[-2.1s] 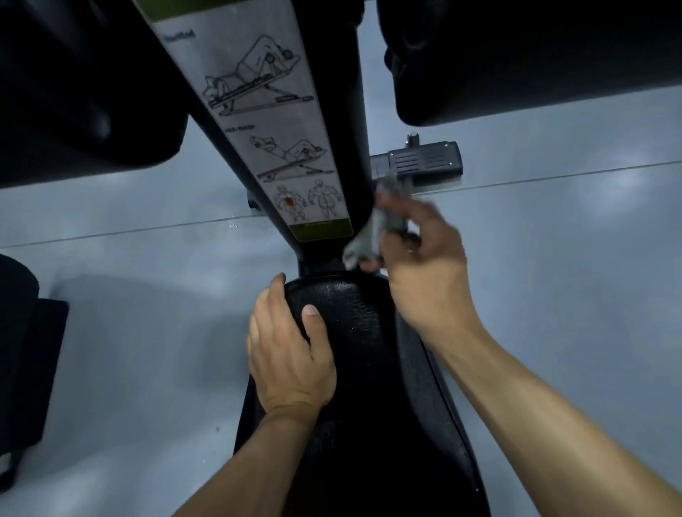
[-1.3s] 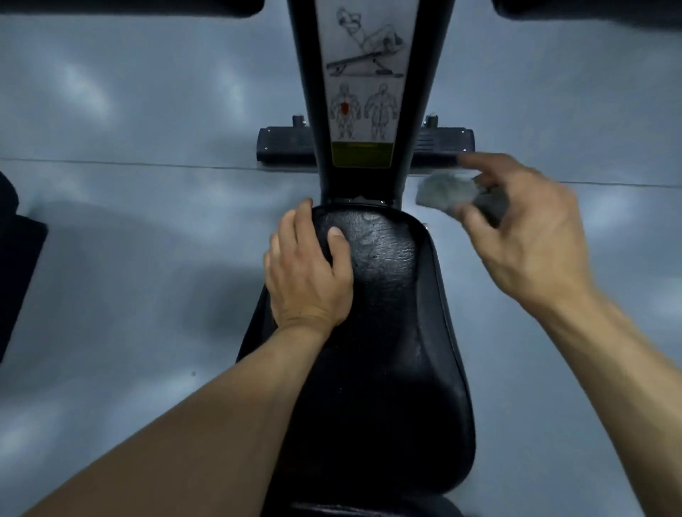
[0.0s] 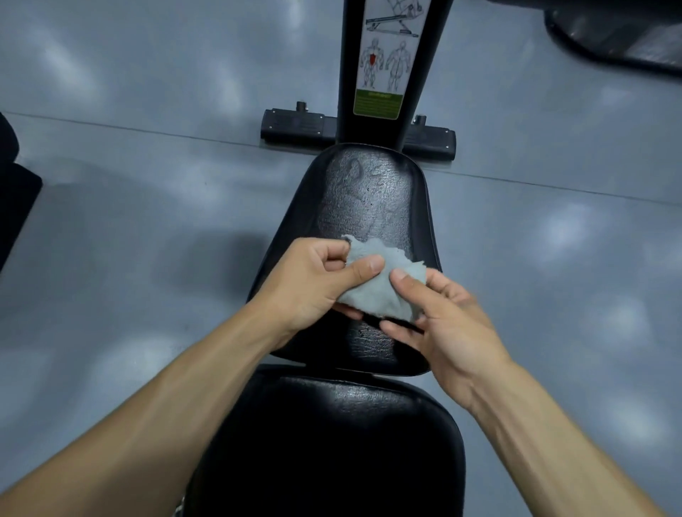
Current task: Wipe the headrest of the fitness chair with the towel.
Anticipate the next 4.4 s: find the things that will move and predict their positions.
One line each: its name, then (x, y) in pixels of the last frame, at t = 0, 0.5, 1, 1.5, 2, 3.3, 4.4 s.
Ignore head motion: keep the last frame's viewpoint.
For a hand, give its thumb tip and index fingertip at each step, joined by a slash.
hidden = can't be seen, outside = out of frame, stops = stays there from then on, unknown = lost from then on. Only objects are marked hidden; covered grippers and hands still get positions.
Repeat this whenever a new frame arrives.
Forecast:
small grey towel: (382, 281) (393, 276) (443, 190) (328, 196) (296, 224) (302, 285) (418, 331)
left hand: (380, 265)/(378, 270) (350, 265)/(368, 271) (314, 234)/(310, 206) (305, 242)/(296, 209) (303, 245)/(293, 216) (248, 370)/(265, 353) (294, 363)/(304, 349)
right hand: (393, 271)/(387, 271) (426, 270)/(408, 261) (442, 185)/(448, 173) (330, 198)/(318, 186) (305, 226)/(285, 213) (312, 298)/(298, 285) (427, 338)/(406, 319)

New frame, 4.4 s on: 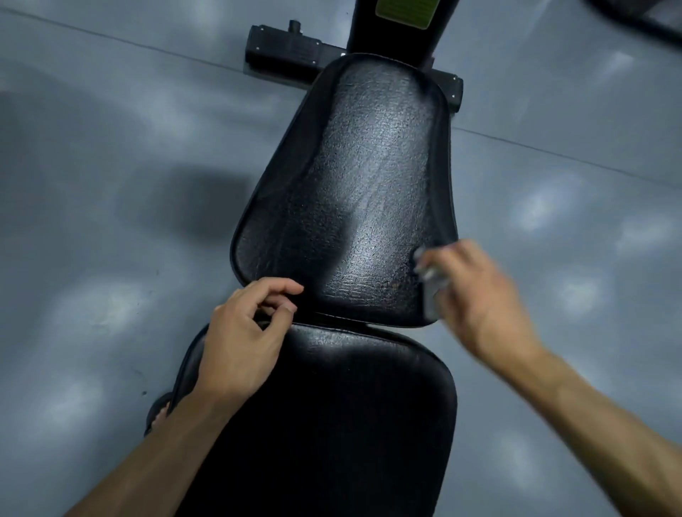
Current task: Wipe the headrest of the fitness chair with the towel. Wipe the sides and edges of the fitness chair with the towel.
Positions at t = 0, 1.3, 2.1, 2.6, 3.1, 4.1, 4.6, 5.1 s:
small grey towel: (428, 279) (421, 378) (437, 444) (225, 506) (362, 439) (376, 416) (415, 428) (504, 326)
left hand: (289, 307)/(302, 292) (276, 314)/(287, 314) (176, 468)/(197, 445) (190, 486)/(214, 448) (187, 488)/(212, 451) (255, 458)/(267, 419) (391, 409)/(395, 415) (426, 158)/(412, 102)
right hand: (439, 287)/(416, 265) (426, 359)/(420, 352) (450, 436)/(450, 425) (233, 509)/(231, 486) (366, 437)/(364, 425) (397, 399)/(399, 404) (428, 421)/(407, 394) (519, 324)/(504, 312)

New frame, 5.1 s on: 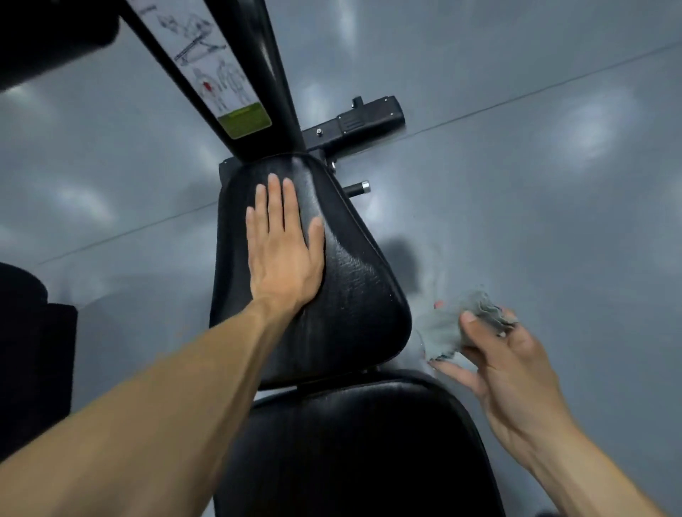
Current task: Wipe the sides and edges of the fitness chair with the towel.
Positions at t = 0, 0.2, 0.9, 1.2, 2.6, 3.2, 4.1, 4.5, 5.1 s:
small grey towel: (456, 325) (451, 263) (331, 163) (313, 143) (222, 178) (244, 160) (258, 158) (339, 192) (372, 232)
right hand: (464, 318)/(456, 309) (450, 261)/(445, 250) (336, 165)/(320, 152) (317, 147)/(313, 148) (232, 165)/(215, 170) (261, 148)/(237, 150) (277, 148)/(251, 146) (364, 196)/(336, 179) (385, 244)/(370, 220)

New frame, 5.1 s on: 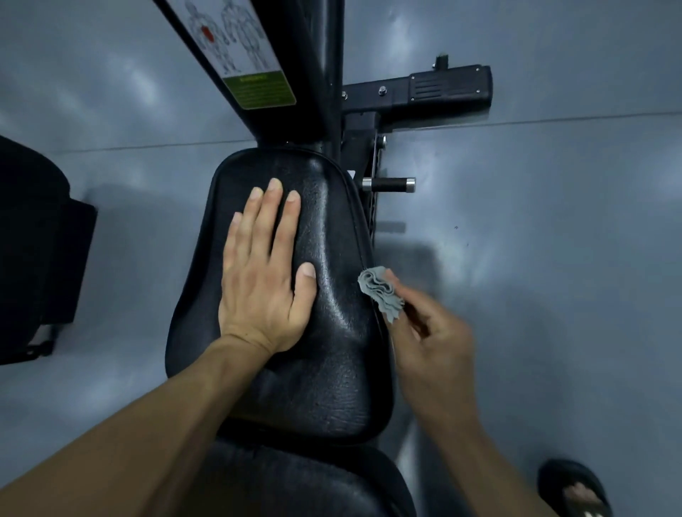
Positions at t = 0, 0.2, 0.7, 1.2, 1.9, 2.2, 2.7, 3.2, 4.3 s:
small grey towel: (380, 292) (373, 257) (384, 310) (404, 350) (392, 306) (405, 384) (419, 426) (395, 457) (389, 487)
left hand: (308, 260)/(288, 194) (306, 261)/(287, 194) (306, 259)/(289, 195) (303, 260)/(289, 198) (302, 259)/(294, 197) (282, 249)/(272, 206) (335, 411)/(330, 358) (329, 406)/(322, 359) outside/(354, 460)
right hand: (393, 312)/(384, 276) (383, 270)/(377, 242) (389, 318)/(386, 297) (394, 351)/(397, 340) (397, 304)/(392, 313) (408, 384)/(406, 396) (415, 424)/(430, 434) (388, 455)/(414, 467) (392, 495)/(378, 485)

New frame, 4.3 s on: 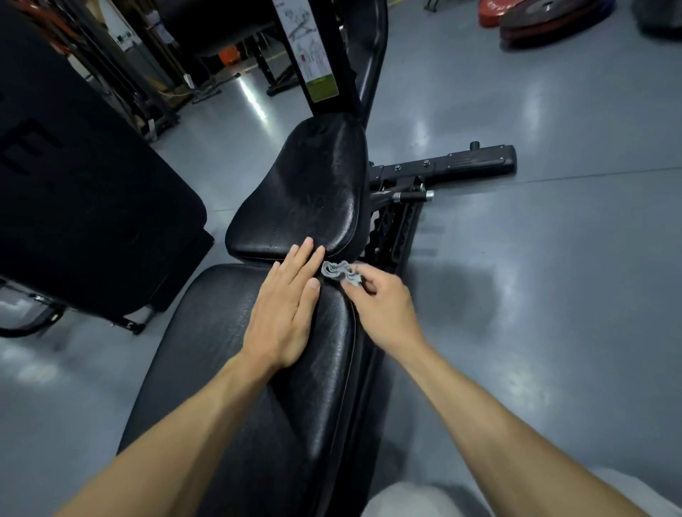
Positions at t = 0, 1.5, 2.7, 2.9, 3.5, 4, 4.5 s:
small grey towel: (341, 273) (360, 304) (358, 339) (358, 341) (344, 394) (344, 407) (350, 406)
right hand: (342, 280)/(334, 270) (364, 315)/(359, 304) (359, 349)/(365, 343) (362, 343)/(367, 337) (355, 400)/(351, 385) (353, 415)/(349, 398) (357, 410)/(355, 396)

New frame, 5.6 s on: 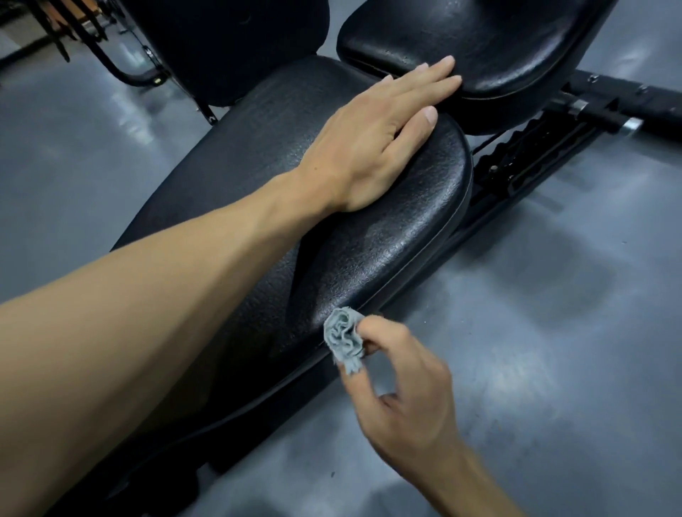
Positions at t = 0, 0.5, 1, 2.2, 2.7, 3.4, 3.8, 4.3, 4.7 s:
small grey towel: (344, 337) (312, 359) (278, 393) (239, 419) (180, 445) (209, 439) (139, 465) (127, 474) (78, 500)
left hand: (426, 112)/(451, 82) (349, 226)/(384, 180) (262, 321)/(300, 276) (248, 311)/(290, 281) (247, 309)/(286, 278) (228, 326)/(265, 288) (107, 389)/(139, 348) stops
right hand: (346, 352)/(353, 322) (309, 373)/(317, 352) (271, 401)/(279, 389) (238, 422)/(243, 425) (181, 450)/(185, 450) (214, 438)/(216, 444) (148, 468)/(146, 465) (132, 489)/(134, 466) (101, 511)/(90, 494)

